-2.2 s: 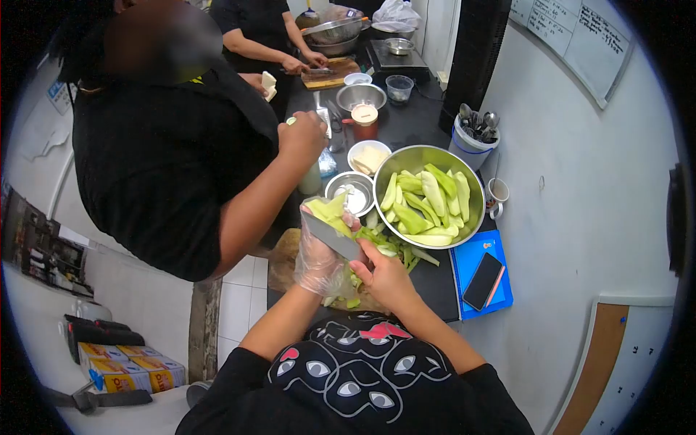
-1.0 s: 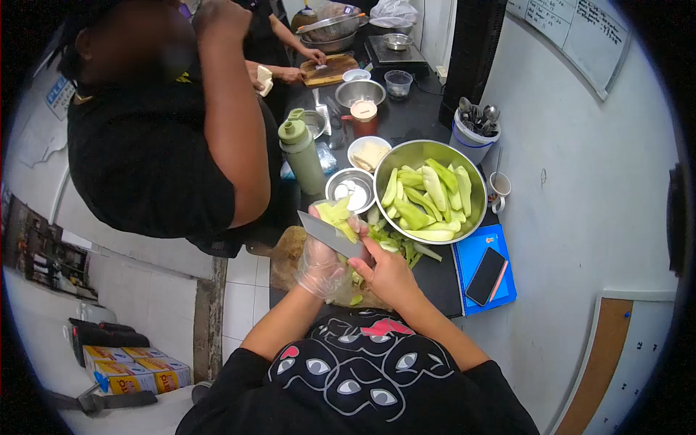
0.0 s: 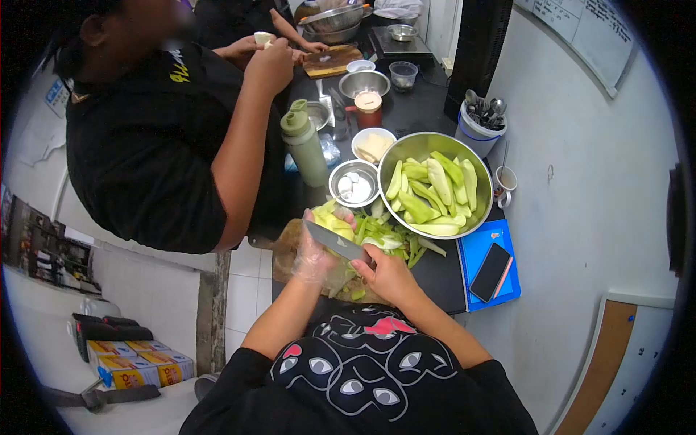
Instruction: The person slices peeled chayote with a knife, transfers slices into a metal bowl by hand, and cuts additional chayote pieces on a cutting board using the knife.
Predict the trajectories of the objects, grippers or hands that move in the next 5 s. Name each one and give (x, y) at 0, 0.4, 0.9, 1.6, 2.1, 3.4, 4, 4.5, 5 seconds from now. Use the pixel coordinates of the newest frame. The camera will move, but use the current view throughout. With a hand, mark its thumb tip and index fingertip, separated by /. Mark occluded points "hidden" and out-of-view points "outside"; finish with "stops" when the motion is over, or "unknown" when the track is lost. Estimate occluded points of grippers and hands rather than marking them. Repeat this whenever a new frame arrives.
kitchen knife with dark handle: (340, 244) (344, 238) (342, 233) (337, 248) (335, 244) (353, 230) (359, 240) stops
left hand: (304, 208)/(339, 210) (311, 206)/(341, 215) (310, 208)/(343, 220) (295, 202)/(329, 201) (302, 213)/(330, 210) (302, 208)/(334, 202) (300, 202)/(328, 199) (305, 202)/(333, 200) (308, 207)/(335, 208)
right hand: (353, 264)/(363, 253) (355, 259)/(364, 244) (354, 256)/(366, 239) (355, 267)/(363, 259) (348, 264)/(361, 248) (368, 247)/(360, 258) (377, 264)/(372, 240) (380, 262)/(372, 231) (372, 263)/(367, 232)

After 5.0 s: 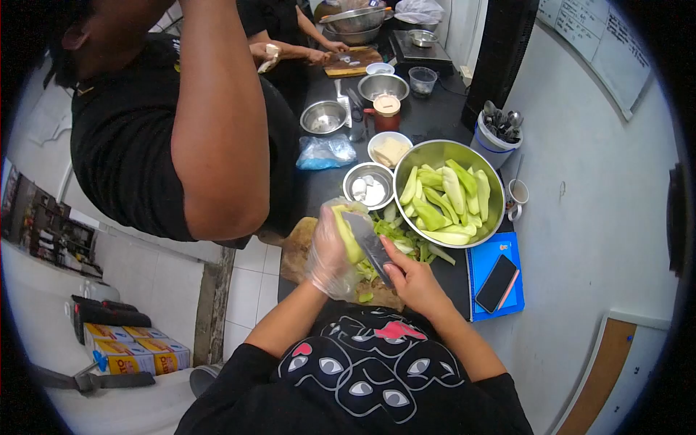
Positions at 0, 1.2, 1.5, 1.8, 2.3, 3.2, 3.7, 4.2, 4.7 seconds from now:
kitchen knife with dark handle: (370, 245) (365, 246) (363, 243) (366, 246) (368, 242) (346, 219) (366, 214) (343, 258) (349, 257)
pale peeled chayote piece: (349, 234) (350, 242) (351, 243) (347, 240) (346, 236) (346, 269) (337, 262) (329, 242) (336, 238)
left hand: (325, 207)/(352, 210) (332, 216)/(347, 215) (329, 211)/(350, 216) (322, 209)/(352, 214) (328, 208)/(347, 214) (345, 229)/(359, 237) (326, 228)/(348, 239) (302, 219)/(327, 224) (308, 215)/(333, 218)
right hand: (387, 268)/(383, 237) (380, 267)/(379, 234) (377, 268)/(374, 241) (384, 270)/(379, 239) (380, 264)/(378, 235) (355, 261)/(359, 257) (381, 250)/(374, 226) (376, 282)/(368, 259) (366, 282)/(371, 251)

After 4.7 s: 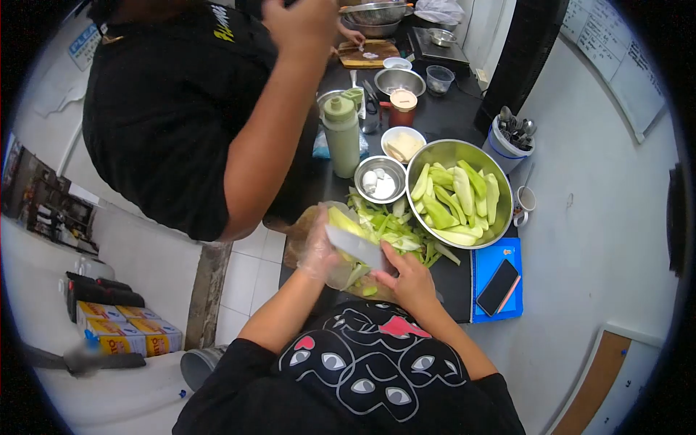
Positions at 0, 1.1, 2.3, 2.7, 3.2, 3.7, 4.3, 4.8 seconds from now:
kitchen knife with dark handle: (360, 249) (354, 239) (350, 228) (379, 224) (391, 216) (381, 223) (348, 241) (347, 236)
pale peeled chayote piece: (347, 228) (356, 225) (364, 246) (351, 238) (359, 252) (350, 250) (368, 241) (370, 242)
left hand: (321, 203)/(345, 208) (327, 206)/(348, 211) (354, 219)/(365, 224) (324, 213)/(345, 215) (323, 221)/(348, 227) (337, 221)/(364, 229) (357, 226)/(367, 227) (358, 223)/(367, 229)
right hand: (376, 276)/(383, 244) (371, 266)/(383, 232) (372, 253)/(381, 225) (377, 248)/(378, 240) (385, 247)/(378, 240) (380, 243)/(386, 228) (364, 270)/(375, 232) (365, 267)/(373, 228)

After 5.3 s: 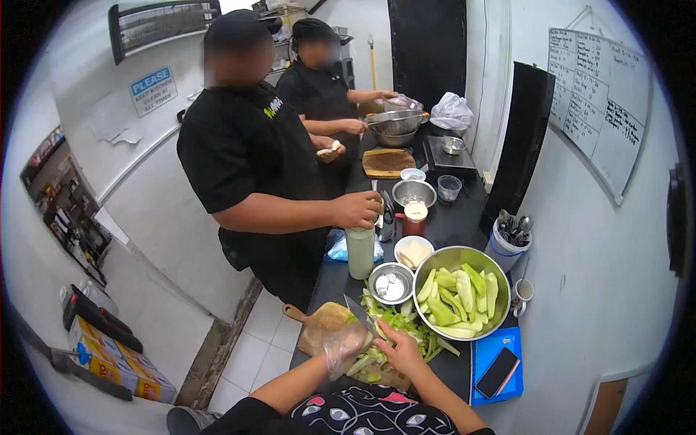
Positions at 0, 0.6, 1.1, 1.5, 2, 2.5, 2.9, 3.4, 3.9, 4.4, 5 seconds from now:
kitchen knife with dark handle: (362, 316) (372, 317) (362, 319) (379, 311) (350, 325) (356, 328) (363, 314) (378, 309) (386, 311) (363, 327) (364, 324)
pale peeled chayote piece: (368, 332) (369, 339) (367, 340) (363, 332) (371, 336) (373, 339) (376, 331) (376, 331) (363, 327) (368, 318) (362, 314)
left hand: (369, 330)/(372, 325) (370, 335)/(375, 327) (373, 333)/(376, 331) (374, 329)/(375, 333) (369, 321)/(379, 321) (369, 327)/(379, 327) (367, 330)/(373, 321) (370, 319)/(369, 317) (355, 302)/(375, 322) (342, 293)/(366, 297) (331, 294)/(366, 296)
right hand: (374, 344)/(380, 321) (374, 341)/(378, 327) (372, 345)/(377, 321) (387, 336)/(387, 317) (367, 352)/(375, 318) (369, 352)/(378, 319) (371, 340)/(374, 317) (385, 330)/(378, 341) (395, 326)/(388, 322) (374, 350)/(379, 327) (377, 348)/(384, 326)

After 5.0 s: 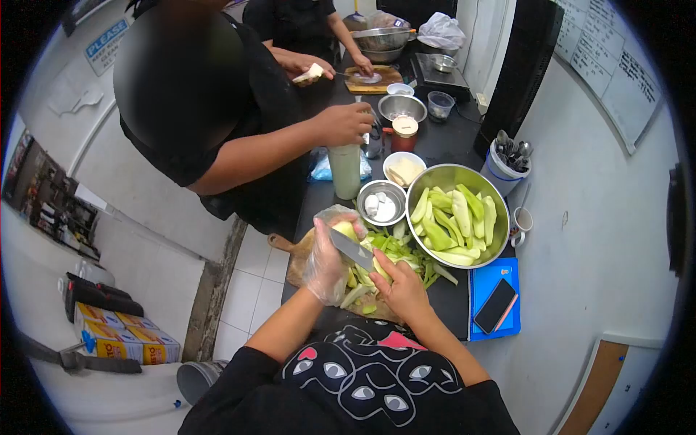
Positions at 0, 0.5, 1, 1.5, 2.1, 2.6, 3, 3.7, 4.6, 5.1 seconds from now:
pale peeled chayote piece: (351, 239) (350, 243) (343, 236) (347, 240) (343, 240) (344, 243) (340, 248) (343, 245) (345, 255) (346, 261)
left hand: (314, 218)/(354, 218) (313, 224)/(350, 222) (313, 216)/(347, 213) (316, 225)/(349, 223) (308, 218)/(341, 217) (313, 221)/(340, 222) (319, 219)/(344, 222) (312, 224)/(342, 224) (319, 223)/(350, 224) (323, 224)/(352, 230)
right hand: (371, 279)/(377, 252) (369, 279)/(374, 251) (369, 279)/(374, 252) (368, 280)/(372, 252) (371, 285)/(374, 260) (371, 280)/(375, 254) (371, 279)/(373, 256) (367, 282)/(371, 259) (382, 274)/(381, 266) (377, 273)/(382, 260)

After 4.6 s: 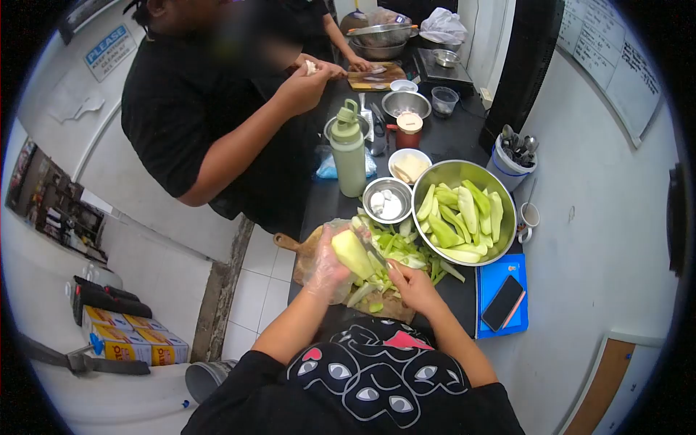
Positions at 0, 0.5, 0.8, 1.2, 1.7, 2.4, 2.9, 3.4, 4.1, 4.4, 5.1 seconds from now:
kitchen knife with dark handle: (373, 250) (371, 254) (385, 257) (394, 275) (403, 273) (431, 276) (428, 274) (450, 270) (369, 278) (396, 263) (363, 269)
pale peeled chayote piece: (351, 253) (352, 259) (341, 277) (351, 268) (395, 249) (451, 223) stops
long green chayote wedge: hidden hidden (435, 211) (435, 211) (435, 211) (435, 211) (424, 224) (443, 203) (362, 257) (362, 282) (367, 245)
left hand: (324, 223)/(355, 222) (327, 223)/(357, 228) (329, 237)/(352, 246) (351, 223)/(367, 233) (437, 209)/(435, 200) (392, 251)/(398, 239) (451, 196)/(447, 194) (445, 194)/(446, 193) (358, 272)/(365, 257) (358, 289)/(366, 272) (362, 271)/(368, 255)
right hand: (387, 273)/(387, 264) (383, 272)/(388, 259) (392, 277)/(397, 266) (403, 300)/(412, 263) (416, 300)/(417, 271) (451, 295)/(453, 287) (446, 294)/(447, 286) (472, 302)/(464, 277) (391, 299)/(381, 284) (410, 280)/(400, 285) (380, 297)/(391, 252)

